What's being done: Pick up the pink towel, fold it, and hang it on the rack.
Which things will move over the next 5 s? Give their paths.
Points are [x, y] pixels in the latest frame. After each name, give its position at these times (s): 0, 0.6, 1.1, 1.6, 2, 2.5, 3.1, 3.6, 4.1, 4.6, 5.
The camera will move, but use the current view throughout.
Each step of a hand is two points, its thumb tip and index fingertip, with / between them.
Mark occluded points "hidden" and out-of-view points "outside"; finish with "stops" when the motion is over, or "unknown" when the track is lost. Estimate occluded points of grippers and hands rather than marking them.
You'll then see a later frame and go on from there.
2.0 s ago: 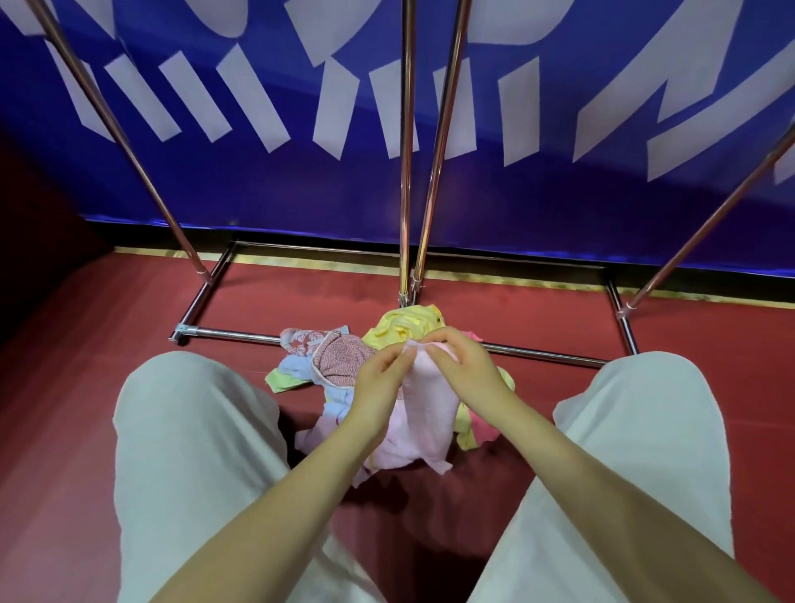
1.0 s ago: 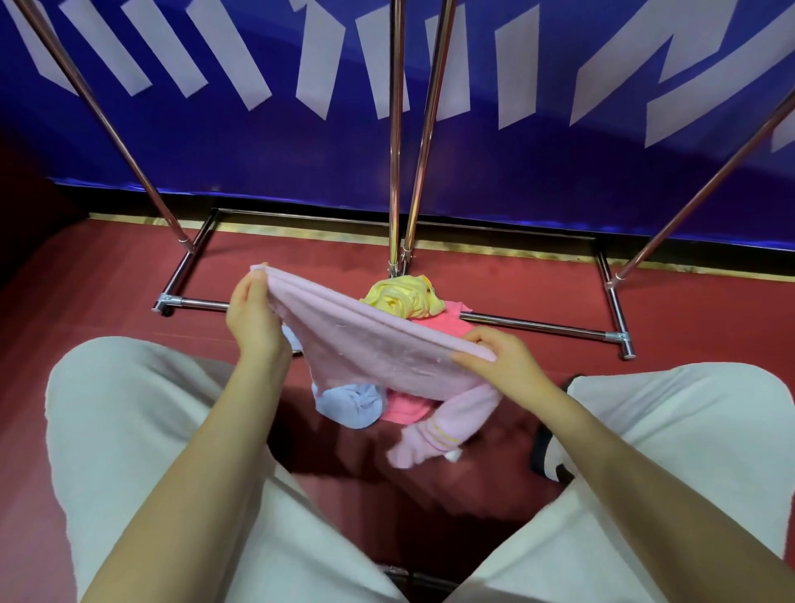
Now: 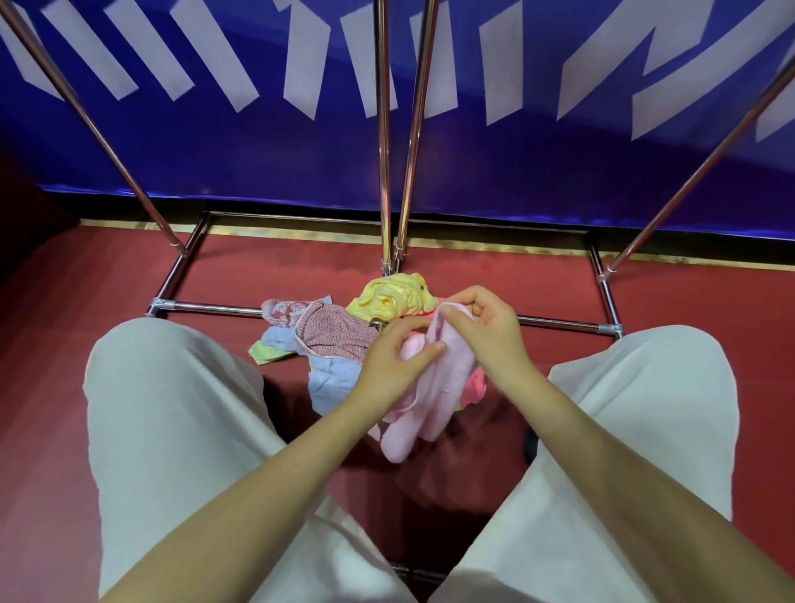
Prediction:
light pink striped towel: [431, 385] [417, 365] [374, 352] [400, 378] [441, 401] [419, 367] [397, 419] [392, 369] [403, 382] [401, 377] [414, 360]
left hand: [444, 340]/[441, 326] [382, 298]/[394, 296] [242, 278]/[249, 264] [329, 312]/[344, 308] [439, 353]/[443, 357] [386, 326]/[391, 315] [337, 333]/[346, 332] [370, 320]/[385, 320] [382, 322]/[395, 313] [391, 310]/[390, 297] [406, 308]/[413, 306]
right hand: [446, 311]/[444, 310] [427, 329]/[430, 333] [456, 352]/[460, 359] [471, 337]/[470, 343] [447, 330]/[439, 329] [447, 333]/[463, 351] [430, 344]/[421, 324] [422, 339]/[410, 326] [412, 324]/[400, 318] [396, 315]/[400, 318] [410, 304]/[417, 309]

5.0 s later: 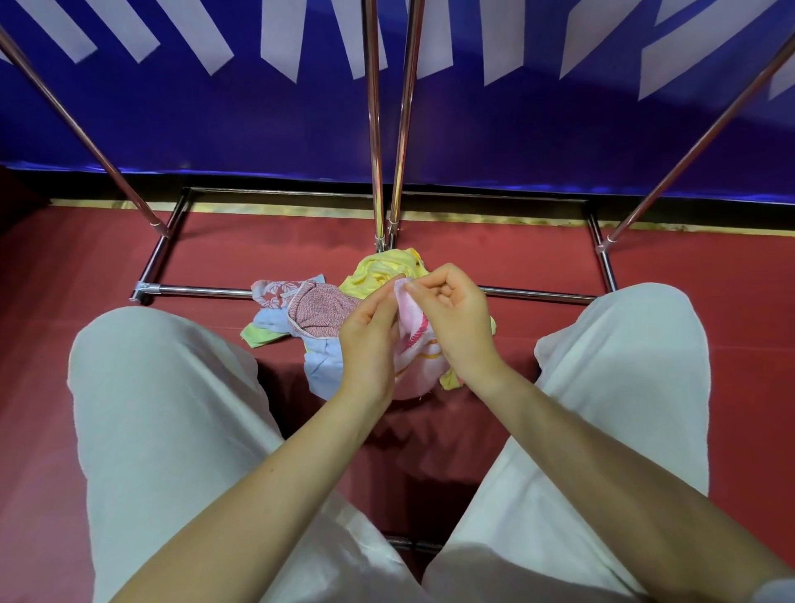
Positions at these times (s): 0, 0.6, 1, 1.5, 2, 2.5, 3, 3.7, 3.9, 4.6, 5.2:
light pink striped towel: [415, 346] [406, 361] [393, 347] [358, 341] [351, 354] [368, 352] [393, 319] [399, 346] [398, 336] [392, 355] [388, 331]
left hand: [405, 291]/[412, 288] [396, 294]/[410, 287] [384, 281]/[399, 274] [280, 251]/[291, 236] [249, 276]/[252, 261] [263, 293]/[270, 279] [263, 282]/[268, 268] [288, 284]/[293, 289] [318, 295]/[318, 297] [367, 290]/[377, 280] [373, 287]/[377, 270]
right hand: [409, 286]/[417, 292] [410, 290]/[415, 297] [400, 300]/[408, 306] [400, 355]/[424, 362] [438, 350]/[449, 331] [475, 335]/[479, 333] [492, 268]/[500, 265] [475, 276]/[475, 273] [462, 292]/[459, 283] [411, 290]/[401, 283] [411, 294]/[393, 278]

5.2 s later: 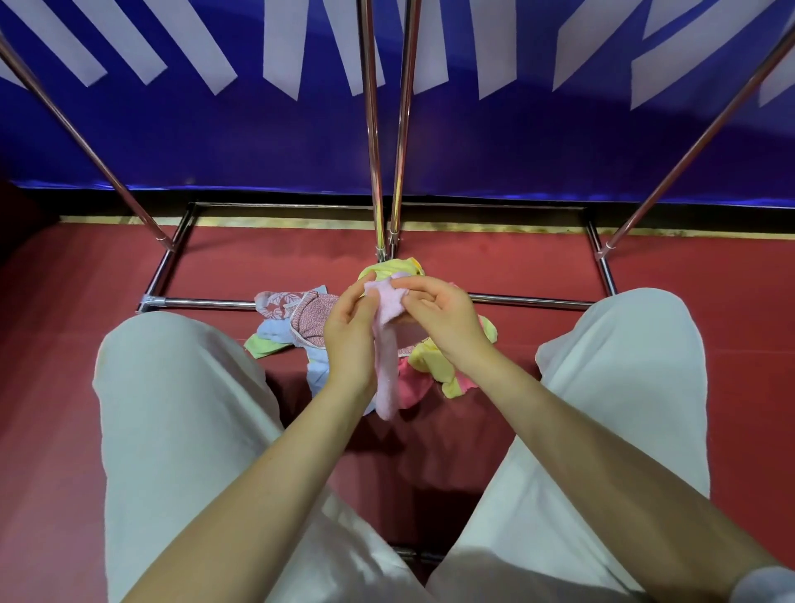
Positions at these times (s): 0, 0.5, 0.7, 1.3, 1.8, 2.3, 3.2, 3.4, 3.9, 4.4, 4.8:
light pink striped towel: [388, 338] [397, 364] [400, 365] [399, 366] [366, 337] [390, 349] [371, 339] [365, 337] [401, 332] [400, 336] [406, 359]
left hand: [372, 296]/[376, 279] [389, 291]/[397, 279] [389, 294]/[394, 282] [390, 302]/[395, 288] [339, 274]/[346, 268] [366, 282]/[373, 276] [323, 270]/[330, 259] [320, 271]/[327, 261] [335, 292]/[339, 281] [354, 289]/[357, 278] [373, 298]/[381, 291]
right hand: [409, 302]/[391, 286] [396, 296]/[390, 295] [396, 297]/[395, 300] [402, 297]/[404, 299] [400, 324]/[399, 316] [451, 309]/[452, 310] [429, 321]/[419, 308] [423, 306]/[422, 306] [431, 285]/[442, 291] [432, 286]/[457, 307] [420, 308]/[439, 324]

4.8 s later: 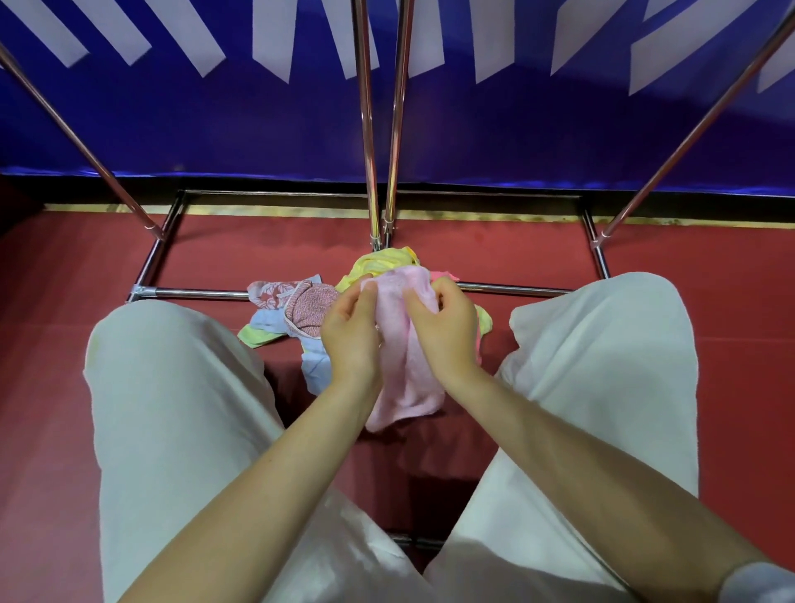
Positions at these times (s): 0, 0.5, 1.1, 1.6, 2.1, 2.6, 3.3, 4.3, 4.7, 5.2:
light pink striped towel: [401, 348] [387, 319] [402, 353] [373, 299] [326, 318] [328, 310] outside outside outside outside
left hand: [368, 287]/[376, 280] [363, 270]/[373, 260] [361, 275]/[383, 268] [342, 260]/[350, 235] [259, 246]/[282, 231] [231, 273]/[207, 244] outside outside outside outside
right hand: [415, 297]/[435, 313] [388, 294]/[383, 288] [395, 273]/[410, 266] [370, 281]/[378, 251] [334, 350]/[340, 342] [366, 291]/[363, 280] outside outside outside outside

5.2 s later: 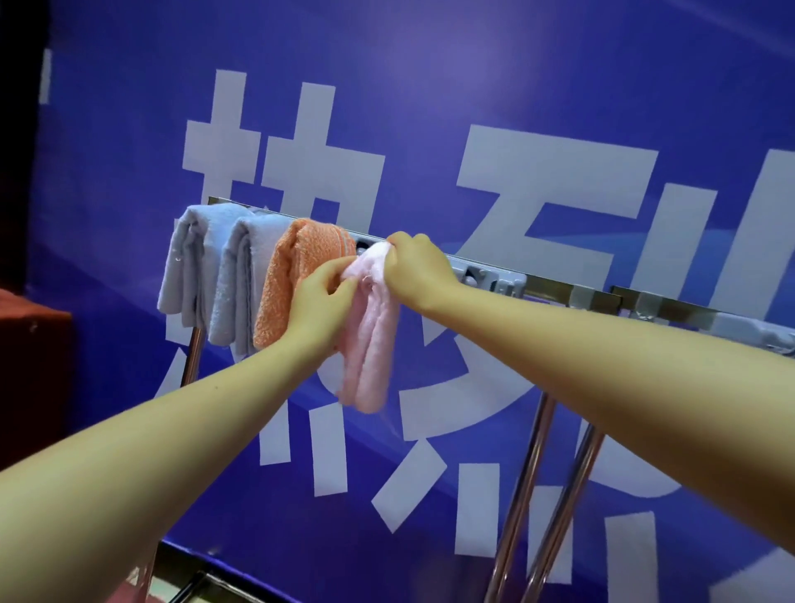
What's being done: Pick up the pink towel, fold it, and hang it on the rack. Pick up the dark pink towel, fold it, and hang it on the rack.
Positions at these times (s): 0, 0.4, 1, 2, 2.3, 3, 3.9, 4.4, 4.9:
light pink striped towel: [370, 321] [387, 331] [369, 327] [404, 392] hidden hidden hidden hidden hidden
left hand: [356, 279]/[368, 262] [339, 308]/[369, 275] [356, 275]/[380, 286] outside outside outside outside outside outside
right hand: [398, 251]/[392, 250] [379, 264]/[385, 234] [388, 253]/[384, 256] outside outside outside outside outside outside

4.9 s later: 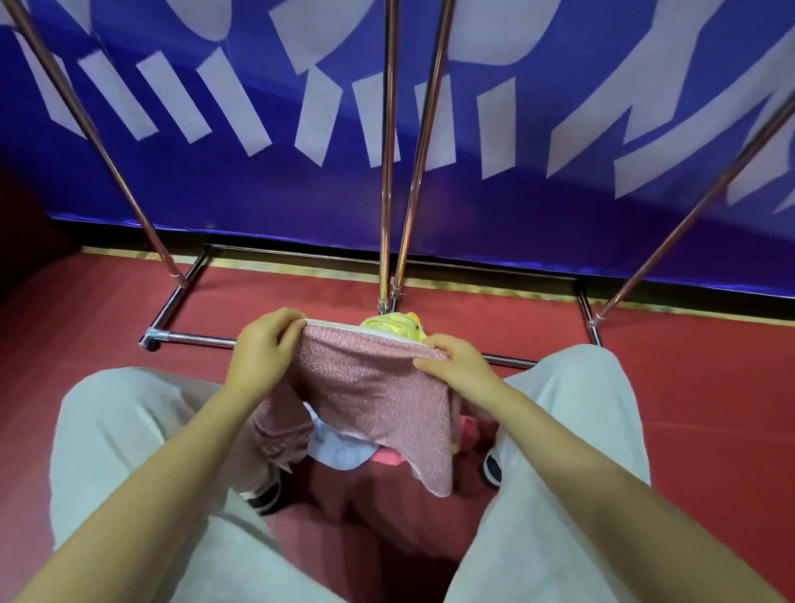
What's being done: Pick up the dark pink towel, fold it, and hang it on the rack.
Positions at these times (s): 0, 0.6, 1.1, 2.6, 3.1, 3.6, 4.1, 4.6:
dark pink speckled towel with white trim: [370, 392] [335, 437] [366, 424] [385, 408] [393, 403] [375, 405] [383, 392] [365, 423]
left hand: [299, 323]/[303, 323] [367, 365]/[375, 372] [333, 338]/[338, 340] [373, 333]/[387, 331] [384, 349]/[388, 355] [365, 340]/[367, 345] [307, 330]/[313, 355] [360, 323]/[362, 331]
right hand: [411, 359]/[413, 357] [363, 398]/[359, 371] [380, 383]/[391, 399] [400, 339]/[392, 337] [403, 331]/[399, 354] [436, 350]/[425, 344] [471, 340]/[459, 332] [371, 355]/[368, 363]

